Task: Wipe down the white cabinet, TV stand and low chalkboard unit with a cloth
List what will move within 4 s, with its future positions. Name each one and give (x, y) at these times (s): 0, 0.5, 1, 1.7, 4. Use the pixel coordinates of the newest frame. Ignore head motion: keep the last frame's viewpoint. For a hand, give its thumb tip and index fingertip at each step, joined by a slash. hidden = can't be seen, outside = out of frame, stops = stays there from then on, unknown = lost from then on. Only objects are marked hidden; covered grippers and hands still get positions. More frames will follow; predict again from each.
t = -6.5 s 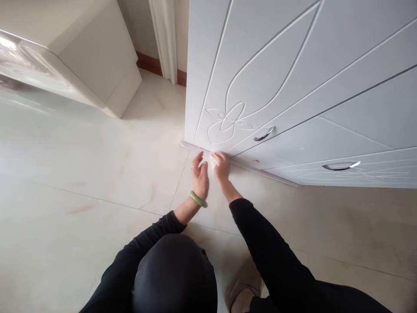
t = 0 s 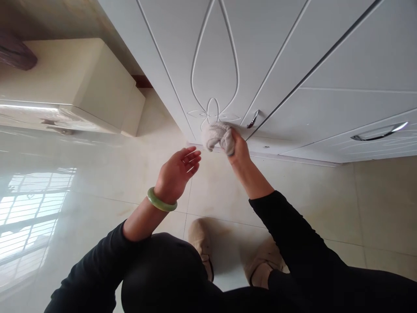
light grey cleaning cloth: (220, 137) (216, 142) (201, 159) (222, 124) (245, 158)
left hand: (185, 148)/(193, 149) (175, 151)/(186, 151) (203, 159)/(195, 150) (236, 130)/(234, 126) (244, 153)/(241, 153)
right hand: (226, 130)/(225, 130) (222, 134)/(223, 134) (204, 150)/(200, 153) (258, 170)/(250, 172) (250, 161)/(255, 161)

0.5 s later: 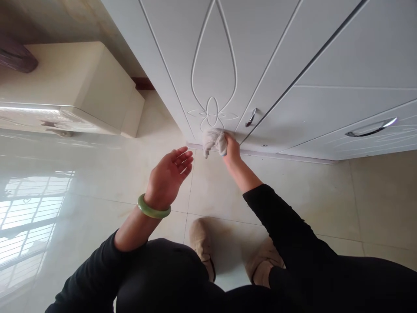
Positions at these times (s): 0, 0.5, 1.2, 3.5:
light grey cleaning cloth: (215, 142) (201, 158) (221, 124) (244, 157)
left hand: (176, 149)/(186, 150) (203, 158)/(195, 149) (234, 129)/(232, 126) (243, 152)/(240, 153)
right hand: (222, 134)/(222, 134) (204, 150)/(200, 152) (257, 169)/(250, 170) (249, 160)/(253, 160)

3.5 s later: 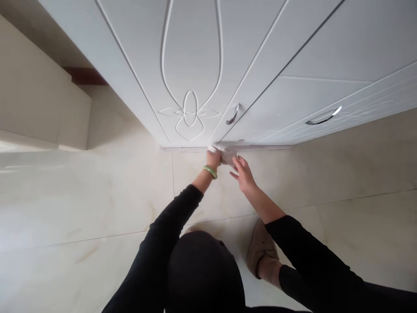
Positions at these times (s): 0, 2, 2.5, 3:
light grey cleaning cloth: (225, 155) (229, 146) (205, 154) (244, 146)
left hand: (223, 150)/(220, 151) (216, 182)/(222, 178) (217, 182)/(225, 177) (226, 178)/(231, 174)
right hand: (231, 157)/(234, 156) (229, 143)/(230, 139) (205, 149)/(208, 144) (248, 142)/(252, 139)

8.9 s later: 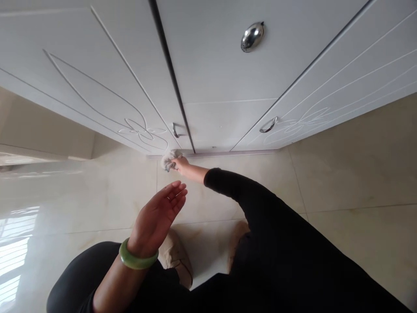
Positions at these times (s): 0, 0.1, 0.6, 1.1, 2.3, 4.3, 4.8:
light grey cleaning cloth: (169, 160) (187, 158) (211, 158) (232, 157) (162, 183) (220, 169) (177, 162)
left hand: (173, 188)/(179, 182) (174, 187)/(180, 181) (186, 187)/(193, 182) (186, 186)/(191, 181) (147, 183)/(146, 163) (217, 165)/(219, 168) (165, 181)/(171, 179)
right hand: (181, 147)/(182, 150) (194, 146)/(194, 148) unknown

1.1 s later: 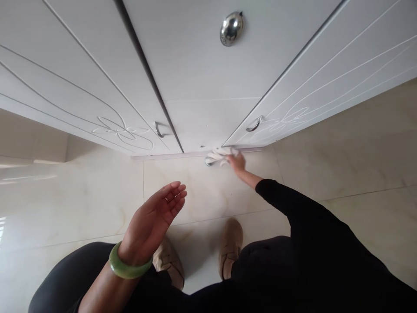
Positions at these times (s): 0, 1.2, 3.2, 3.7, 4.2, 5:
light grey cleaning cloth: (221, 156) (147, 186) (208, 168) (164, 162) (214, 157) (263, 151)
left hand: (172, 188)/(177, 183) (129, 187)/(127, 166) (206, 164)/(208, 167) (151, 182)/(159, 180) (119, 178)/(132, 175) (161, 175)/(165, 167)
right hand: (228, 154)/(230, 152) (147, 174)/(148, 178) (206, 172)/(208, 164) (167, 168)/(159, 170) (219, 158)/(211, 156) (266, 154)/(260, 146)

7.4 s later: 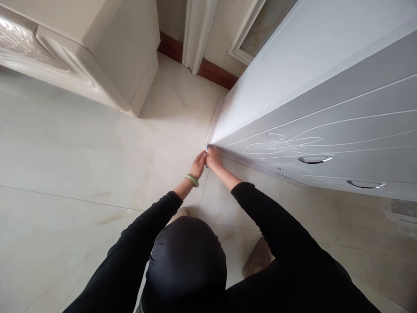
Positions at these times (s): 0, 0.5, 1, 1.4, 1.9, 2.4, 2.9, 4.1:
light grey cleaning cloth: (207, 150) (208, 150) (194, 140) (207, 130) (212, 104) (210, 112) (206, 123) (181, 144)
left hand: (204, 154)/(206, 150) (205, 161)/(211, 152) (199, 144)/(200, 137) (211, 132)/(214, 132) (220, 102)/(222, 105) (218, 109)/(221, 111) (214, 122)/(217, 123) (201, 132)/(205, 132)
right hand: (208, 153)/(206, 150) (223, 166)/(222, 162) (261, 167)/(256, 167) (271, 169)/(265, 169) (291, 189)/(283, 188) (279, 188)/(271, 188) (279, 186)/(271, 184) (230, 184)/(224, 180)

